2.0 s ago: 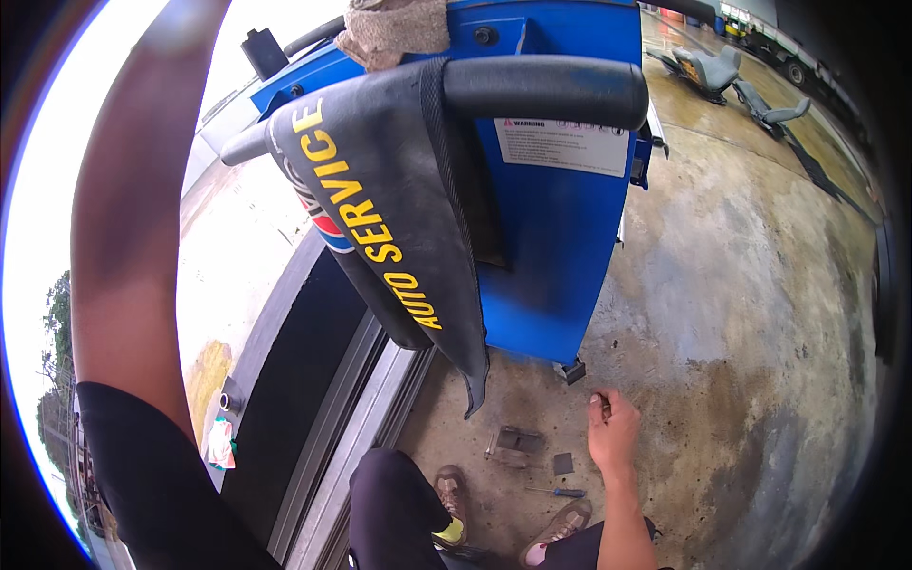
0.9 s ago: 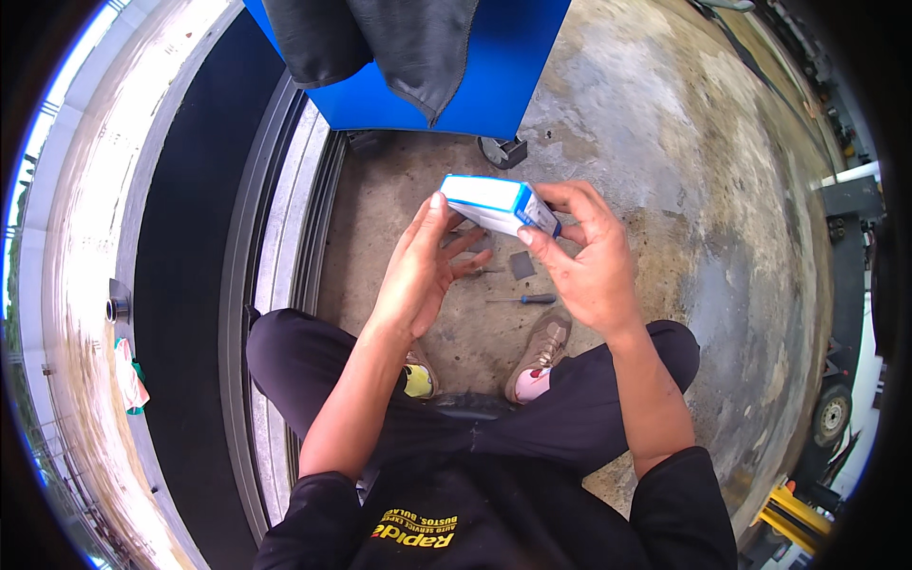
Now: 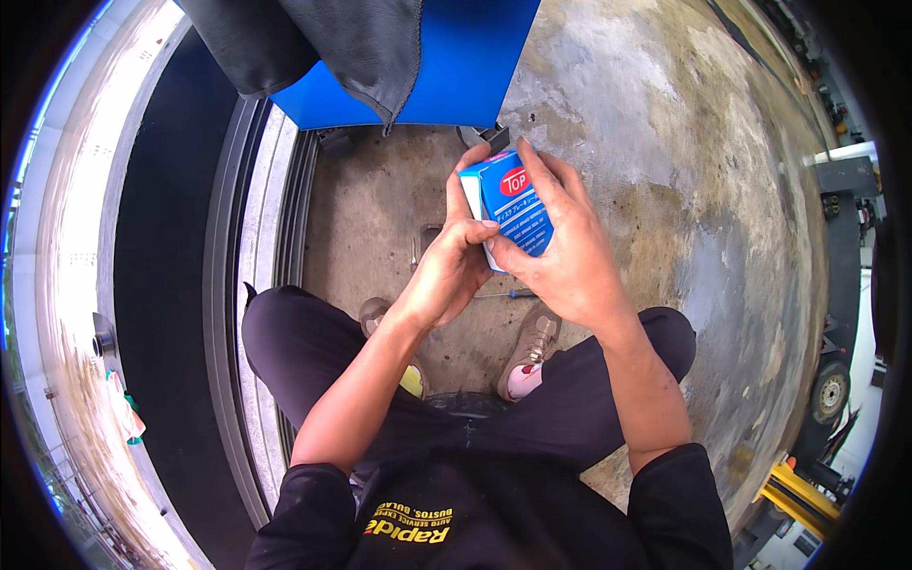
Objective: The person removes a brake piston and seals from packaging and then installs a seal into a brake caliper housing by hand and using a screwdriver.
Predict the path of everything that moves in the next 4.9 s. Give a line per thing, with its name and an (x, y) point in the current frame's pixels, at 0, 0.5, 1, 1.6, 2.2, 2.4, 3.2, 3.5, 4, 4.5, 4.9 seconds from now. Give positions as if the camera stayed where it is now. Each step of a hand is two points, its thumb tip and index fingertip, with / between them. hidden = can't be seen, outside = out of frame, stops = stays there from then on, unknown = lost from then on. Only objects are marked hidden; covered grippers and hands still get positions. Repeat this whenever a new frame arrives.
blue and white cardboard seal kit box: (510, 208) (508, 208) (489, 218) (487, 231) (510, 269) (510, 252) (510, 280) (497, 276) (495, 280) (498, 305) (474, 272)
clear plastic bag of seals with red print: hidden (494, 211) (487, 222) (494, 218) (501, 207) (498, 201) (514, 217) (503, 208) (500, 211) (514, 237) (466, 202)
small pink grease packet: hidden (499, 209) (498, 220) (522, 219) (533, 209) (533, 210) (546, 248) (540, 242) (539, 239) (543, 270) (502, 225)
left hand: (499, 230)/(480, 151) (462, 212)/(475, 151) (449, 196)/(449, 168) (433, 198)/(437, 165) (428, 205)/(471, 188) (439, 187)/(474, 174) (494, 215)/(499, 209) (488, 214)/(485, 194) (487, 217)/(485, 198) (482, 208)/(498, 216) (414, 179)/(442, 184)
right hand: (500, 239)/(528, 147) (586, 198)/(584, 144) (519, 226)/(516, 195) (536, 200)/(543, 173) (551, 206)/(546, 154) (550, 211)/(550, 166) (550, 188)/(548, 186) (546, 207)/(547, 202) (544, 196)/(547, 190) (531, 202)/(539, 193) (522, 257)/(515, 220)

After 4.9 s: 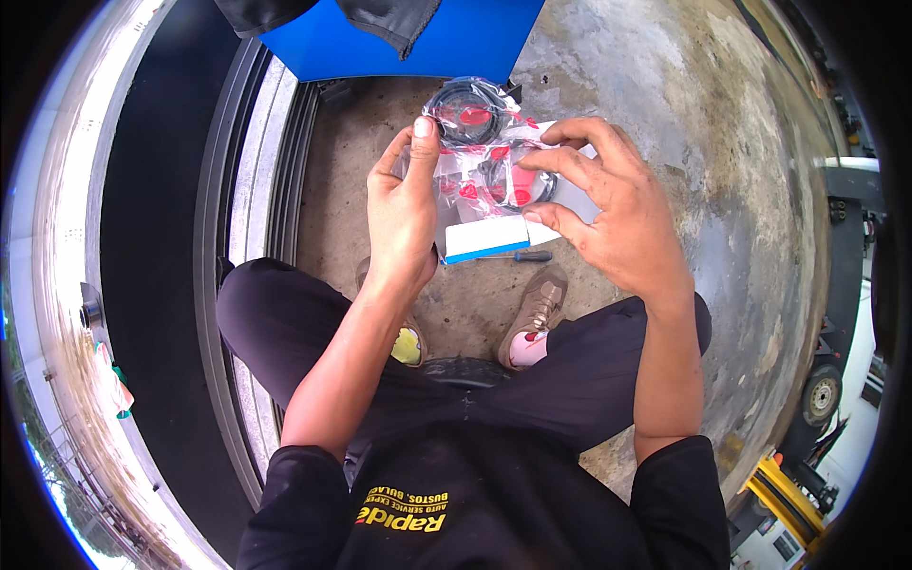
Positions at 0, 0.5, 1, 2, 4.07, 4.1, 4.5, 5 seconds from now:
blue and white cardboard seal kit box: (487, 225) (486, 228) (507, 217) (104, 196) (95, 209) stops
clear plastic bag of seals with red print: (482, 147) (482, 151) (499, 152) (590, 117) (524, 190) (523, 190) (520, 194) (517, 179)
small pink grease packet: (522, 174) (520, 165) hidden hidden (495, 158) (492, 156) (494, 166) (489, 176)
left hand: (425, 118)/(455, 128) (429, 117)/(445, 111) (443, 121)/(477, 124) (86, 222)/(79, 235) (528, 161)/(531, 154) (527, 159)/(531, 153) (529, 158)/(533, 163) (517, 162)/(518, 173)
right hand: (542, 211)/(536, 169) (542, 201)/(538, 178) (563, 151)/(569, 129) (658, 89)/(641, 85) (549, 175)/(564, 161) (549, 175)/(564, 163) (544, 174)/(557, 166) (520, 186)/(538, 169)

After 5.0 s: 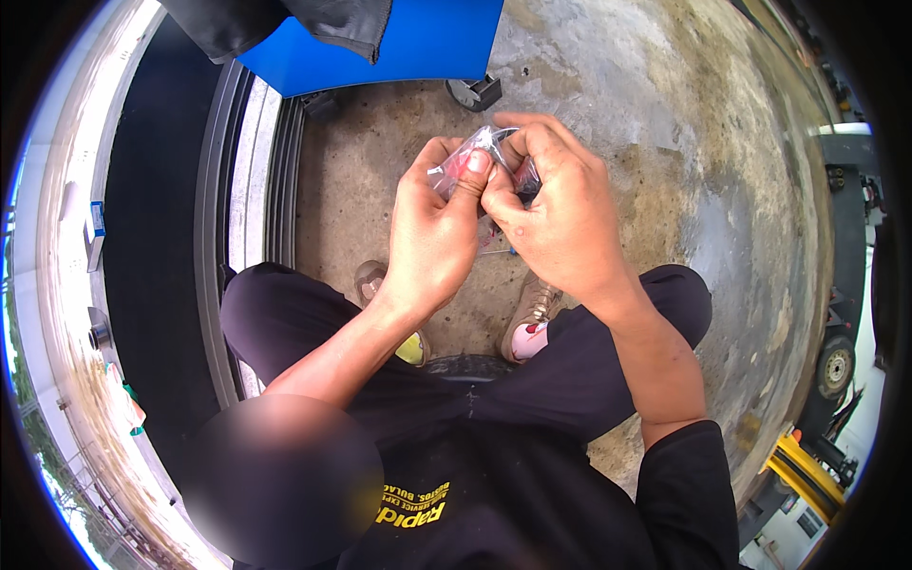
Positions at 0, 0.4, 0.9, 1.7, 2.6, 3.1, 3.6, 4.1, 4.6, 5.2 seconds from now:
clear plastic bag of seals with red print: (487, 168) (471, 165) (476, 187) (489, 197) (456, 224) (474, 221) (467, 210) (481, 211) (481, 197) (475, 200)
thin black rubber O-ring seal: hidden hidden hidden hidden hidden (496, 178) (552, 184) (549, 192) (536, 212) (539, 223)
left hand: (484, 151)/(489, 163) (466, 149)/(467, 162) (491, 147)/(492, 153) (484, 152)/(465, 164) (467, 146)/(481, 169) (478, 149)/(479, 166) (470, 144)/(469, 160) (478, 153)/(479, 158) (489, 166)/(478, 155) (486, 168)/(472, 140)
right hand: (490, 175)/(507, 156) (487, 165)/(499, 141) (496, 165)/(510, 160) (518, 149)/(513, 124) (500, 182)/(498, 166) (511, 168)/(523, 144) (564, 146)/(521, 154) (494, 171)/(496, 153) (503, 151)/(499, 143) (504, 161)/(502, 162)

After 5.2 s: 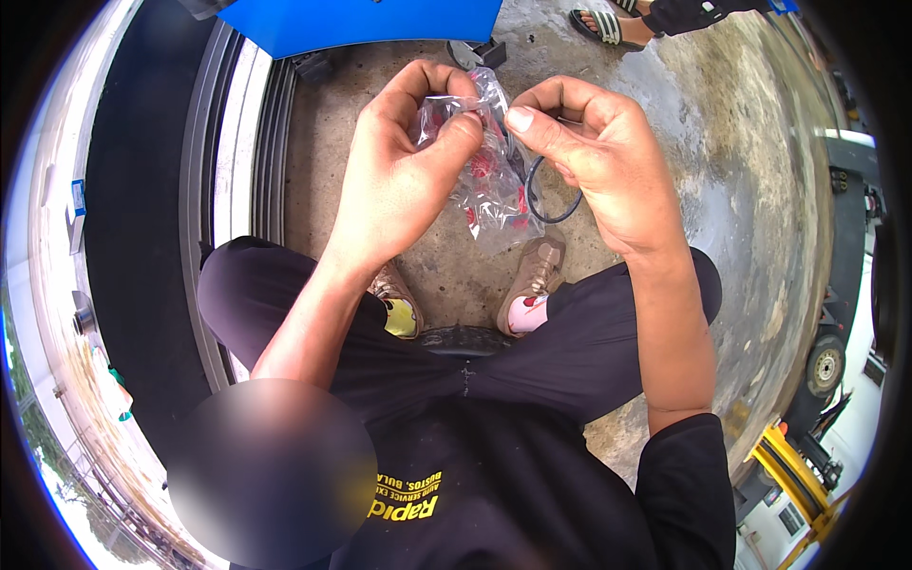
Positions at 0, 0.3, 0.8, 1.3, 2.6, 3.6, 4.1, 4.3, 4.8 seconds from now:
clear plastic bag of seals with red print: (482, 160) (485, 148) (490, 167) (491, 177) (480, 142) (316, 122) (273, 154) (279, 156) (310, 128)
thin black rubber O-ring seal: (553, 188) (547, 188) (549, 194) (558, 187) hidden hidden hidden hidden (502, 181)
thin metal wire retaining ring: hidden hidden hidden hidden (487, 78) (509, 113) (512, 180) stops
left hand: (496, 123)/(480, 94) (527, 137)/(500, 100) (530, 151)/(511, 130) (512, 126)/(502, 127) (444, 82)/(444, 68) (247, 55)/(275, 39) (196, 75)/(217, 59) (199, 74)/(220, 59) (246, 52)/(267, 40)
right hand: (517, 117)/(512, 119) (519, 109)/(513, 120) (525, 110)/(518, 125) (520, 130)/(520, 135) (515, 128)/(507, 103) (516, 113)/(516, 112) (520, 184)/(521, 178) (520, 172)/(524, 164) (518, 172)/(517, 163)

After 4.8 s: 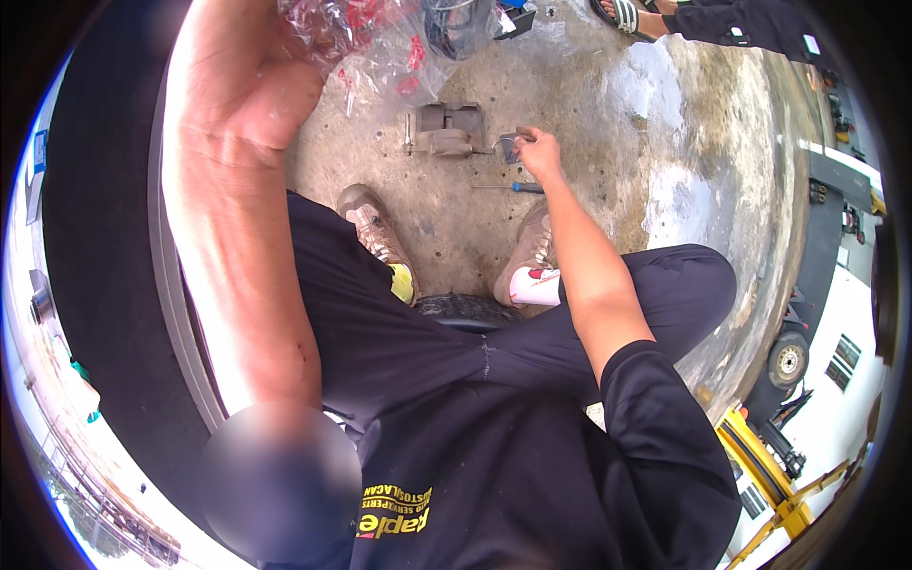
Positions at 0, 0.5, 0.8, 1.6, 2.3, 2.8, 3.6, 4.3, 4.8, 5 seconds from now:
clear plastic bag of seals with red print: (385, 40) (451, 10) (524, 18) (557, 34) (588, 33) (596, 40) (598, 33) (594, 27) (573, 42) (563, 29)
small pink grease packet: hidden (434, 16) (544, 5) (584, 19) (619, 91) (621, 90) (595, 84) (771, 107) (693, 107) (676, 108)
left hand: outside outside outside (583, 80)/(588, 29) (569, 34)/(556, 29) (595, 63)/(572, 44) (586, 58)/(566, 31) (558, 41)/(545, 27) (554, 32)/(552, 20) (542, 22)/(550, 24)
right hand: (518, 140)/(517, 131) outside (593, 30)/(608, 11) (638, 48)/(633, 43) (650, 70)/(645, 54) (646, 75)/(626, 57) (620, 91)/(612, 82) (792, 80)/(760, 62) (647, 79)/(631, 54) (632, 88)/(613, 70)

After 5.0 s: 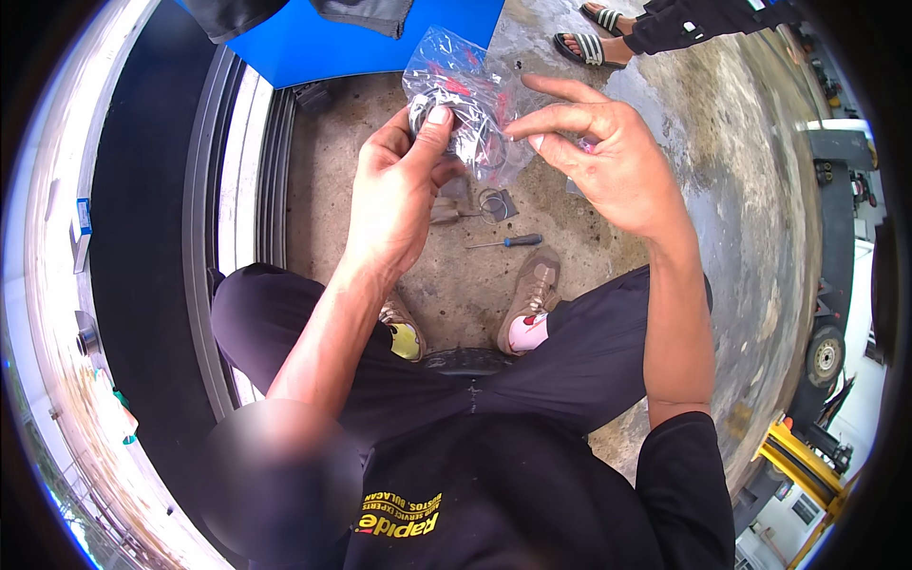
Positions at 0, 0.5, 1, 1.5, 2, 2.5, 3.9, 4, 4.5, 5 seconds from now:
clear plastic bag of seals with red print: (467, 108) (492, 110) (514, 125) (495, 104) (482, 122) (478, 128) (446, 114) (456, 117) (453, 121) (433, 121)
small pink grease packet: (587, 145) (585, 129) (581, 137) (576, 164) (570, 161) (552, 162) (544, 179) (537, 166) (513, 178) (538, 150)
left hand: (444, 110)/(461, 105) (466, 128)/(474, 103) (442, 107)/(489, 108) (432, 100)/(471, 95) (420, 96)/(488, 100) (436, 108)/(493, 109) (391, 93)/(434, 85) (443, 106)/(472, 96) (411, 95)/(448, 77) (398, 90)/(438, 82)
right hand: (541, 141)/(519, 130) (539, 119)/(527, 101) (534, 132)/(539, 110) (533, 132)/(538, 122) (521, 149)/(527, 137) (495, 160)/(482, 127) (510, 119)/(516, 116) (495, 134)/(496, 118) (505, 105)/(515, 109) (485, 116)/(488, 78)

